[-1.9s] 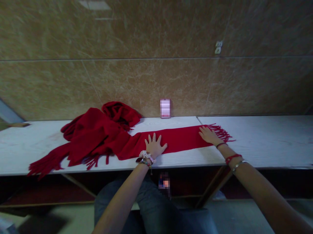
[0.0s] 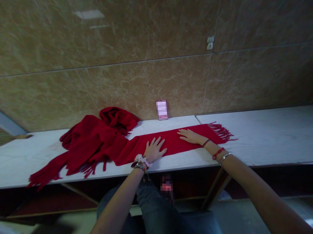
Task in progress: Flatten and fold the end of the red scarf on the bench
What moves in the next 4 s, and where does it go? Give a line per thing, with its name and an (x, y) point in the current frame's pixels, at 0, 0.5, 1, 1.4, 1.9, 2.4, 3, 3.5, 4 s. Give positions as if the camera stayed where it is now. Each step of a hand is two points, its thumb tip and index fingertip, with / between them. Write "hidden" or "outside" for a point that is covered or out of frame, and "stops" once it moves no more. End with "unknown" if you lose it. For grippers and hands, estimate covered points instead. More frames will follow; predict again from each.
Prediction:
right hand: (180, 139)/(176, 134) (180, 138)/(177, 133) (180, 140)/(176, 134) (176, 148)/(171, 140) (178, 156)/(170, 146) (177, 154)/(172, 147) (179, 147)/(173, 142) (178, 146)/(177, 148) (181, 148)/(177, 150)

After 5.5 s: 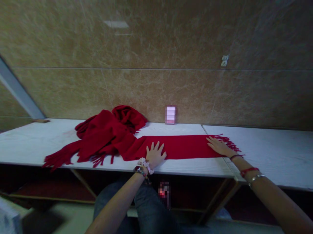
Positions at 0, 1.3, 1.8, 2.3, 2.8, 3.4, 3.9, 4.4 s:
left hand: (165, 153)/(163, 145) (162, 141)/(161, 136) (161, 141)/(161, 137) (198, 140)/(195, 134) (198, 142)/(196, 138) stops
right hand: (208, 144)/(205, 140) (214, 138)/(214, 135) (197, 140)/(195, 136) (210, 138)/(209, 136) (217, 135)/(216, 132) (215, 136)/(214, 131) (225, 135)/(222, 132) (230, 137)/(227, 138)

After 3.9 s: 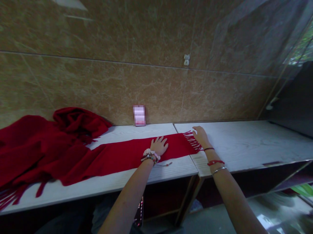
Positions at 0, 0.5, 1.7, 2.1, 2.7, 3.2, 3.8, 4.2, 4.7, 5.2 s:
left hand: (167, 144)/(167, 139) (167, 144)/(166, 139) (167, 143)/(166, 139) (173, 149)/(177, 145) (190, 153)/(187, 146) stops
right hand: (193, 133)/(191, 130) (197, 135)/(195, 135) (191, 136)/(191, 137) (193, 137)/(191, 139) (196, 141)/(196, 143) (200, 139)/(199, 141) (197, 138)/(194, 137) (201, 137)/(198, 136) (196, 138)/(191, 138) (196, 140)/(193, 141)

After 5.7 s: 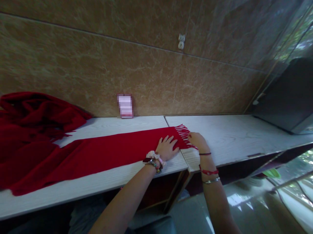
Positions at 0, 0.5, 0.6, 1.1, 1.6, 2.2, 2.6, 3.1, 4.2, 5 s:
red fringed scarf: (51, 163) (50, 163) (51, 163) (51, 163) (51, 163) (56, 165) (63, 160) (63, 155) (69, 154) (65, 155)
right hand: (190, 135)/(189, 136) (190, 141)/(188, 143) (198, 141)/(196, 143) (195, 144)/(192, 146) (185, 141)/(180, 136) (165, 138)/(163, 131) (150, 140)/(148, 134) (167, 136)/(166, 130) (131, 147)/(129, 140) (130, 148)/(128, 142)

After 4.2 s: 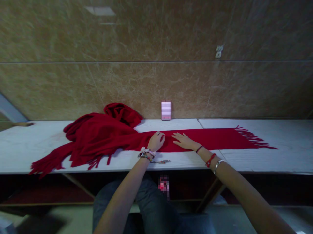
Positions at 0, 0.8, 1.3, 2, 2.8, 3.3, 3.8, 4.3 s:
left hand: (164, 138)/(165, 136) (155, 146)/(161, 139) (159, 145)/(161, 144) (156, 150)/(160, 149) (164, 146)/(166, 144) (163, 144)/(166, 142) (164, 147)/(167, 147) (163, 150)/(167, 149)
right hand: (173, 141)/(171, 136) (174, 142)/(171, 137) (172, 145)/(169, 140) (173, 146)/(170, 140) (176, 153)/(173, 143) (186, 145)/(182, 143) (189, 145)/(187, 147) (191, 147)/(186, 148)

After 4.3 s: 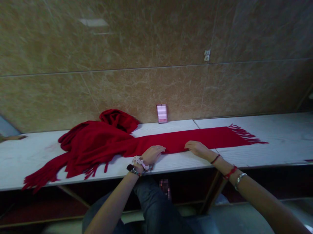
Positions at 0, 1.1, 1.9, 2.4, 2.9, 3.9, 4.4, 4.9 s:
red fringed scarf: (131, 146) (132, 146) (132, 146) (132, 146) (131, 146) (132, 146) (132, 146) (126, 142)
left hand: (161, 154)/(165, 152) (176, 149)/(180, 145) (170, 147)/(170, 141) (170, 147)/(168, 140) (170, 147)/(166, 140) unknown
right hand: (189, 148)/(184, 150) (188, 149)/(183, 151) (188, 149)/(185, 152) (176, 146)/(172, 140) (178, 137)/(175, 132) (182, 146)/(177, 140) (216, 137)/(213, 133) (196, 139)/(194, 134)

